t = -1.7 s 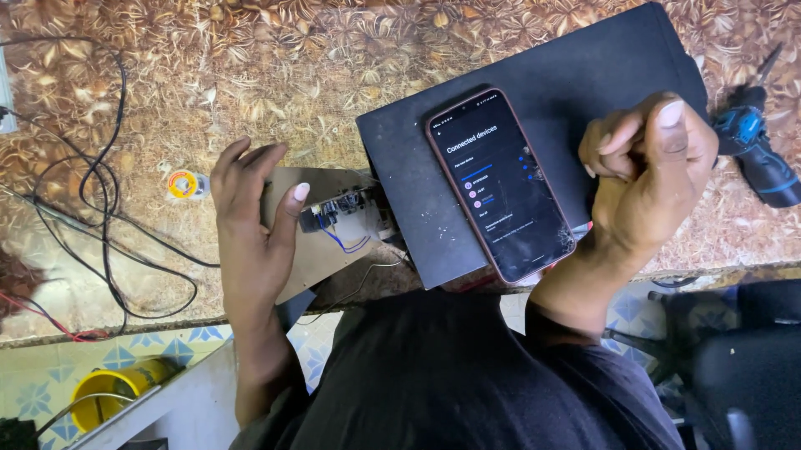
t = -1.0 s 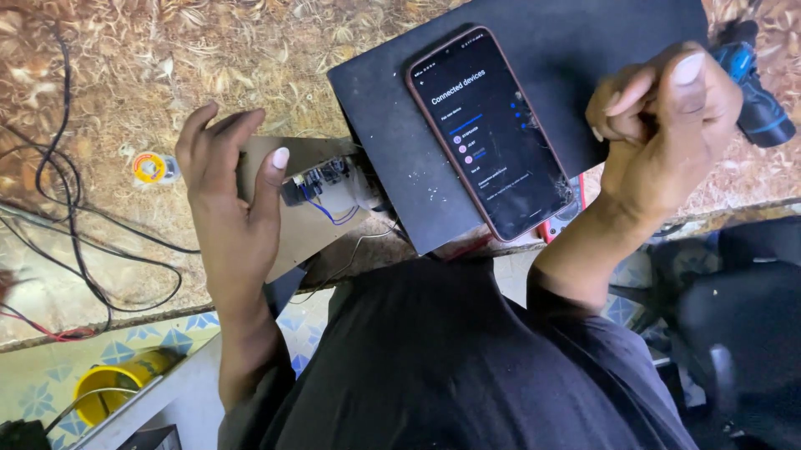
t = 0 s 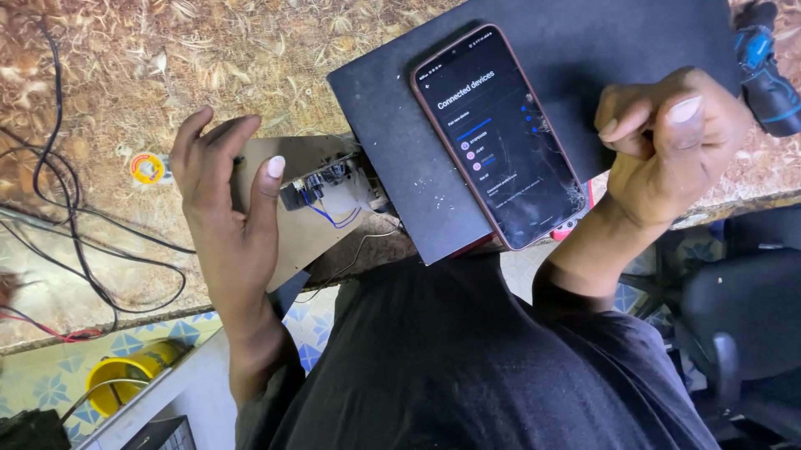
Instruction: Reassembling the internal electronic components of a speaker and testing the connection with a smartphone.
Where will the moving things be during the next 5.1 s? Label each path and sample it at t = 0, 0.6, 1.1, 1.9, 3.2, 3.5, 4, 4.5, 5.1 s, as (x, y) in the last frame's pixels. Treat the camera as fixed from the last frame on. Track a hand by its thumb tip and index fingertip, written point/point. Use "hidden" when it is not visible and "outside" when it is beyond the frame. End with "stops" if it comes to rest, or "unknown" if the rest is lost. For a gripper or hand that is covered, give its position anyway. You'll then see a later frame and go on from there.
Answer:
right hand: (681, 109)/(623, 124) (678, 115)/(621, 125) (672, 110)/(628, 123) (583, 158)/(531, 101) (568, 160)/(524, 110) (577, 158)/(527, 111) (598, 146)/(545, 100) (602, 142)/(552, 101) (603, 137)/(555, 103)

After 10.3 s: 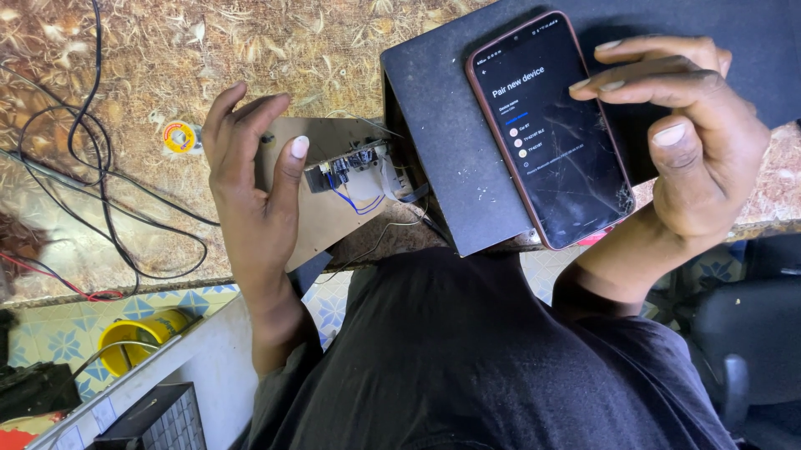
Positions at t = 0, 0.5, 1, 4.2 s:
wooden speaker panel with circuit board: (325, 180) (324, 181) (317, 183) (303, 205)
left hand: (296, 137)/(287, 99) (293, 139)/(285, 102) (284, 143)/(275, 106) (133, 163)/(144, 137)
right hand: (665, 126)/(610, 97) (662, 127)/(612, 98) (664, 126)/(612, 95) outside

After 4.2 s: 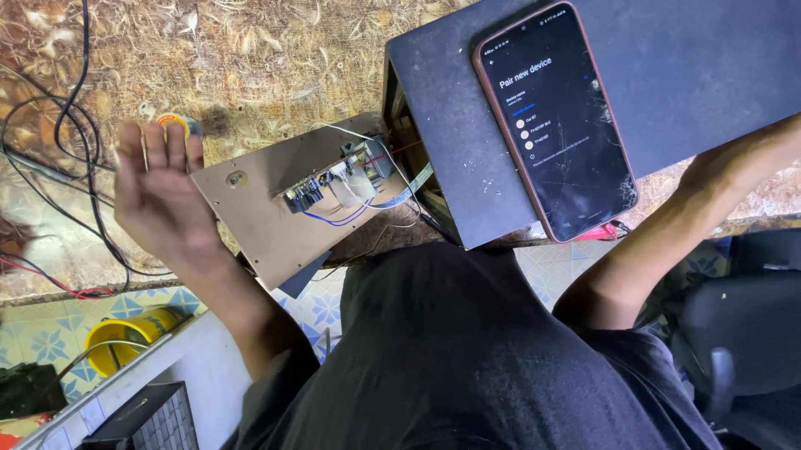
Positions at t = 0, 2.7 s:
wooden speaker panel with circuit board: (298, 200) (310, 186)
left hand: (122, 155)/(132, 128) (166, 253)/(180, 243)
right hand: outside (791, 85)/(786, 34)

